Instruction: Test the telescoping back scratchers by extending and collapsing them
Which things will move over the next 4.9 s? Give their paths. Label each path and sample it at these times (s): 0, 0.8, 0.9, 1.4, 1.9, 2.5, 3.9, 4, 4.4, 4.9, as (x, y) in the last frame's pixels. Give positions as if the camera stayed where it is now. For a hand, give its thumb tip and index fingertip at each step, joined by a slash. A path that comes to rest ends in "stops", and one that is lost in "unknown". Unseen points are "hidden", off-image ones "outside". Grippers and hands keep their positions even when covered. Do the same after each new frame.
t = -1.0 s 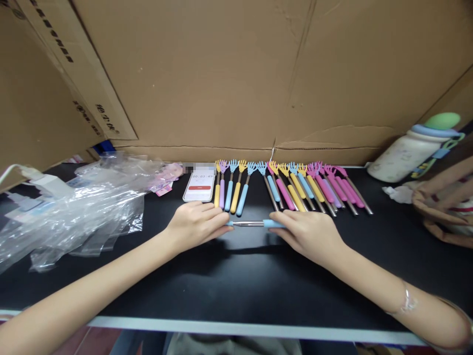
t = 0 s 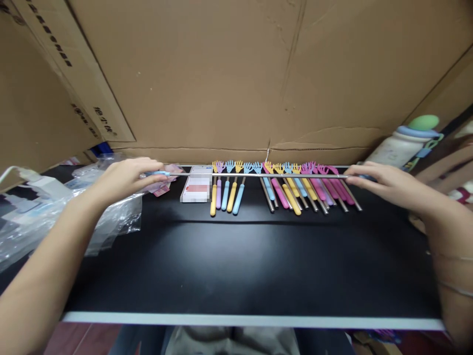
blue telescoping back scratcher: (255, 176) (254, 169) (254, 169) (238, 167) (245, 191) (256, 208) (258, 185) (259, 186) (259, 181) (255, 183)
left hand: (166, 178)/(161, 174) (146, 171)/(138, 170) (143, 170)/(136, 167) (128, 161)/(123, 161) (184, 184)/(180, 187) (214, 208)/(203, 211) (173, 184)/(171, 187) (166, 183)/(165, 187) (145, 181)/(141, 186) (145, 178)/(142, 179)

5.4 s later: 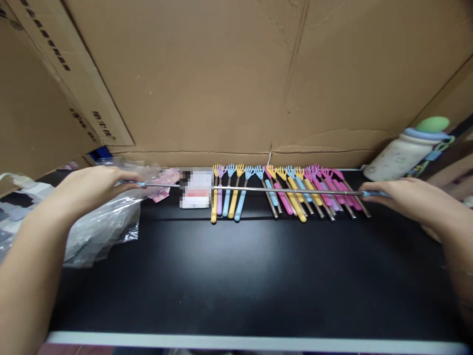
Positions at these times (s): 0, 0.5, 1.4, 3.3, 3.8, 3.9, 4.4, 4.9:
blue telescoping back scratcher: (254, 189) (252, 210) (255, 234) (262, 185) (253, 223) (253, 234) (258, 227) (247, 215)
left hand: (139, 183)/(139, 183) (196, 205)/(196, 204) (237, 236)/(231, 233) (152, 180)/(148, 184) (230, 223)/(221, 226) (234, 229)/(223, 230) (225, 225)/(218, 219) (203, 201)/(205, 200)
right hand: (361, 198)/(360, 194) (301, 221)/(306, 220) (269, 236)/(269, 233) (369, 197)/(360, 195) (273, 227)/(276, 228) (266, 235)/(269, 236) (275, 230)/(271, 224) (283, 231)/(270, 225)

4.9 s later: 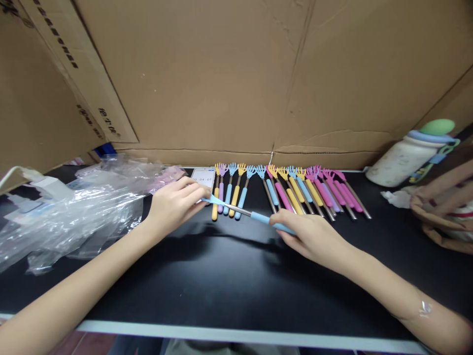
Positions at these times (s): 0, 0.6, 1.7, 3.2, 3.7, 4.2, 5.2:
blue telescoping back scratcher: (248, 213) (238, 233) (266, 199) (255, 198) (251, 191) (249, 196) (249, 196)
blue telescoping back scratcher: (268, 191) (268, 191) (268, 191) (268, 191) (268, 191) (266, 191) (256, 201)
blue handle sleeve: (273, 192) (273, 192) (273, 192) (273, 192) (273, 192) (271, 191) (258, 224)
left hand: (205, 198)/(206, 197) (203, 197)/(207, 194) (224, 230)/(235, 228) (228, 236)/(239, 237) stops
right hand: (283, 230)/(270, 224) (273, 308)/(260, 278) (278, 231)/(277, 226) (267, 228)/(258, 219) (257, 220)/(252, 211) (275, 203)/(269, 192) (264, 221)/(257, 213)

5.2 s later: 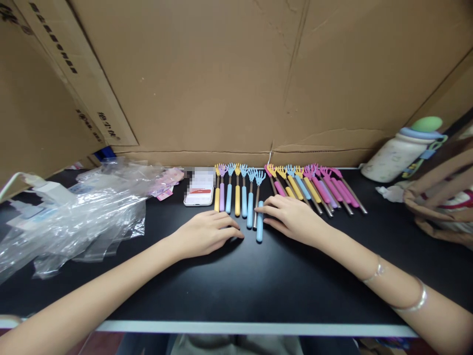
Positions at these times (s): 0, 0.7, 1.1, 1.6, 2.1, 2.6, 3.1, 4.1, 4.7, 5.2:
blue telescoping back scratcher: (257, 199) (260, 205) (260, 205) (261, 209) (260, 242) (267, 243) (272, 211) (231, 214) (221, 202) (226, 207)
blue handle sleeve: (260, 222) (262, 230) (262, 230) (263, 234) (271, 272) (301, 265) (311, 256) (302, 234) (286, 195) (288, 206)
left hand: (230, 235)/(241, 236) (251, 239)/(255, 233) (252, 237)/(249, 227) (248, 222)/(248, 216) (251, 223)/(251, 221) (264, 218)/(264, 220) (262, 197)/(266, 199) (214, 207)/(214, 206) (207, 201)/(206, 200) (212, 207)/(212, 204)
right hand: (265, 219)/(258, 212) (263, 227)/(258, 220) (263, 227)/(259, 220) (263, 230)/(259, 223) (264, 243)/(259, 242) (272, 242)/(276, 242) (288, 240)/(286, 236) (289, 226)/(284, 224) (284, 200)/(276, 196) (287, 210)/(277, 204)

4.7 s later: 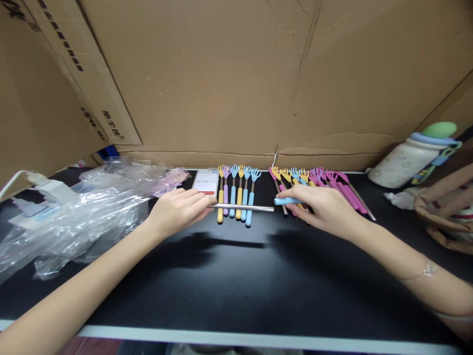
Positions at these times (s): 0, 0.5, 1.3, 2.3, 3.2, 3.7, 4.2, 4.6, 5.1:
blue telescoping back scratcher: (225, 206) (230, 212) (228, 210) (233, 220) (232, 208) (240, 218) (244, 225) (247, 230) (247, 233)
blue handle sleeve: (294, 201) (296, 213) (293, 217) (292, 228) (294, 209) (289, 223) (286, 227) (282, 230) (280, 233)
left hand: (211, 205)/(210, 203) (216, 211)/(216, 207) (216, 208)/(211, 207) (222, 217)/(217, 217) (211, 207)/(208, 207) (219, 216)/(217, 214) (226, 224)/(224, 223) (231, 231)/(228, 227) (232, 233)/(233, 229)
right hand: (291, 205)/(282, 201) (293, 215)/(283, 209) (289, 220)/(279, 214) (284, 225)/(275, 224) (296, 212)/(289, 206) (292, 221)/(289, 228) (284, 226)/(282, 232) (282, 231)/(279, 231) (280, 236)/(279, 233)

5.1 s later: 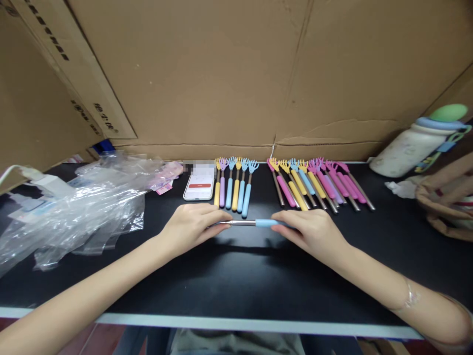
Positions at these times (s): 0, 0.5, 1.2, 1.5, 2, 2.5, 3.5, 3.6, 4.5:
blue telescoping back scratcher: (242, 223) (242, 220) (245, 216) (245, 216) (245, 217) (245, 217) (253, 232) (254, 234) (255, 214)
blue handle sleeve: (276, 223) (276, 222) (279, 218) (280, 219) (275, 221) (276, 222) (277, 234) (279, 237) hidden
left hand: (227, 224)/(229, 219) (224, 219)/(227, 215) (217, 215)/(219, 210) (218, 216)/(218, 212) (217, 214)/(216, 214) (219, 214)/(217, 214) (237, 231)/(232, 227) (239, 235)/(236, 230) (216, 212)/(213, 208)
right hand: (275, 226)/(275, 223) (273, 226)/(270, 223) (280, 223)/(272, 222) (279, 222)/(272, 222) (277, 224)/(269, 222) (275, 222)/(271, 223) (266, 234)/(262, 233) (265, 238)/(264, 238) (288, 217)/(294, 221)

